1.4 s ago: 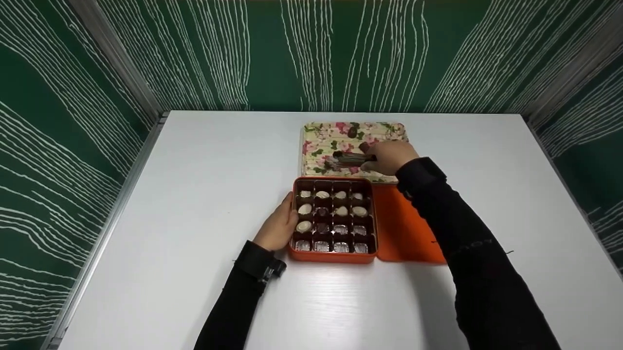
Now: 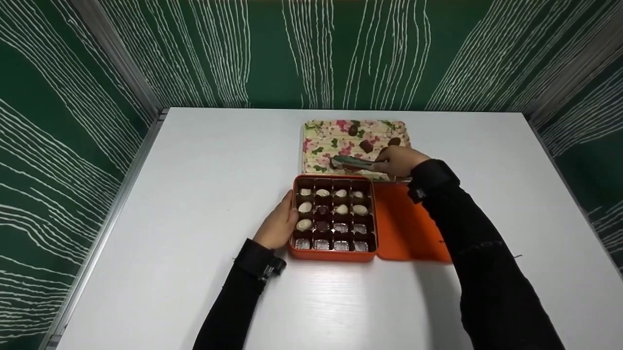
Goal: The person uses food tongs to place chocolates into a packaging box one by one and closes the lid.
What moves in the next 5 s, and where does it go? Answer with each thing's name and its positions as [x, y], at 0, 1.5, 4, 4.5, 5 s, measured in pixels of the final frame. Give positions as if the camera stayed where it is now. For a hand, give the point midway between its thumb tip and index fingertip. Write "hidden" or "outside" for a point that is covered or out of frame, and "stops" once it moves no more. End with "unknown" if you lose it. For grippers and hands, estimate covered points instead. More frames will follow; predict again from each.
metal food tongs: [358, 163] [358, 165] hidden [351, 215] [364, 208]
dark chocolate piece: [337, 161] [341, 161] hidden [341, 228] [341, 228]

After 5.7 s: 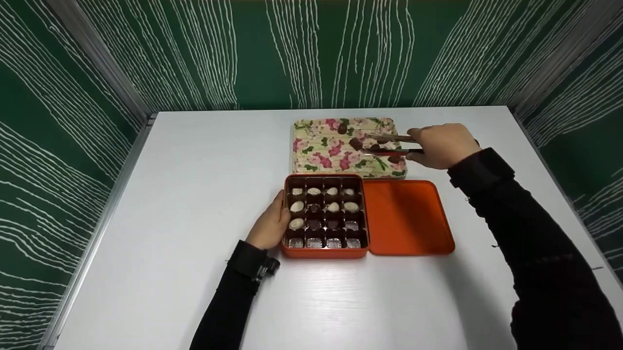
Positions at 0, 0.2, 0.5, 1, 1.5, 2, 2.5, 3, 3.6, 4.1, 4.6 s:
metal food tongs: [391, 145] [399, 148] [411, 153] [410, 154] [406, 156] [406, 159] [398, 159] [380, 197] [364, 215] stops
dark chocolate piece: [394, 158] [394, 158] [397, 157] [398, 151] [393, 154] [391, 158] [376, 160] [356, 203] [351, 223] stops
right hand: [422, 148] [426, 151] [439, 159] [439, 162] [433, 164] [436, 167] [429, 164] [411, 196] [402, 206] [387, 200] [390, 203]

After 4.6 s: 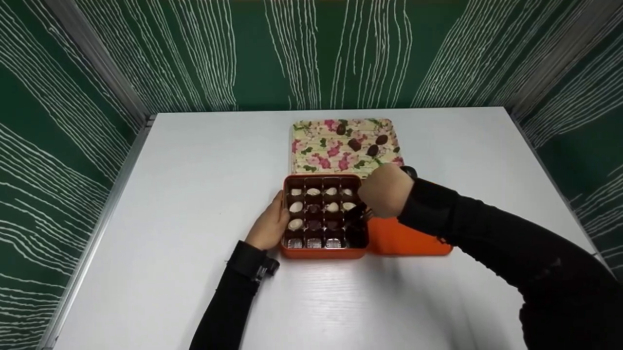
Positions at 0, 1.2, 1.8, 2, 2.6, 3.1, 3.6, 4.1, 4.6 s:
metal food tongs: [358, 216] [368, 200] [398, 139] [398, 147] [387, 150] [389, 155] [384, 160] stops
right hand: [388, 203] [398, 199] [426, 147] [426, 154] [416, 161] [416, 160] [414, 170] [418, 169] [419, 169]

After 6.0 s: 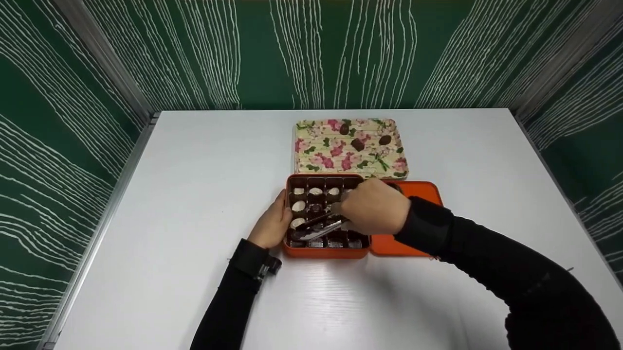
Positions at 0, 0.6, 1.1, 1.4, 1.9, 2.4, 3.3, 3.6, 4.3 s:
metal food tongs: [321, 227] [308, 233] [299, 235] [298, 237] [302, 231] [317, 211] [376, 146] stops
right hand: [355, 220] [344, 215] [327, 217] [325, 220] [334, 211] [354, 204] [408, 156] [403, 161] [404, 153]

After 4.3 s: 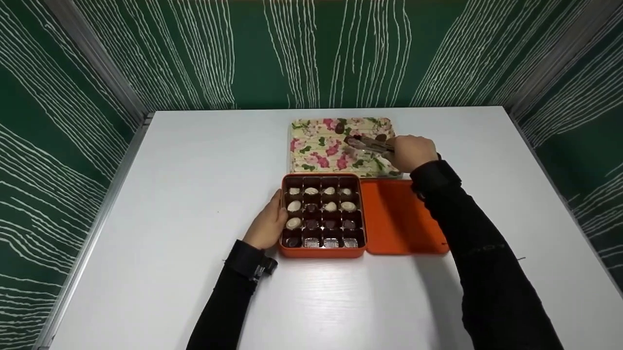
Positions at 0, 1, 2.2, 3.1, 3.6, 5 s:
metal food tongs: [371, 145] [343, 217] [319, 234] [334, 214] [387, 130] [396, 150]
rectangular brown chocolate: [354, 139] [312, 222] [309, 240] stops
right hand: [399, 151] [376, 215] [351, 212] [364, 207] [414, 137] [422, 158]

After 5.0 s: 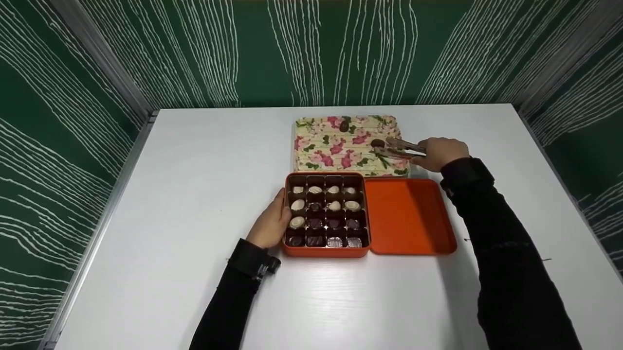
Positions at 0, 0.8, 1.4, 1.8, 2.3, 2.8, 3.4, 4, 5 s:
metal food tongs: [401, 149] [388, 150] [362, 190] [359, 224] [349, 233] [343, 236] [352, 215] [367, 140] [352, 132]
oval brown chocolate: [378, 144] [365, 149] [331, 194] [333, 232] [333, 239] stops
right hand: [427, 157] [416, 154] [393, 190] [389, 221] [388, 220] [375, 214] [380, 210] [393, 150] [374, 147]

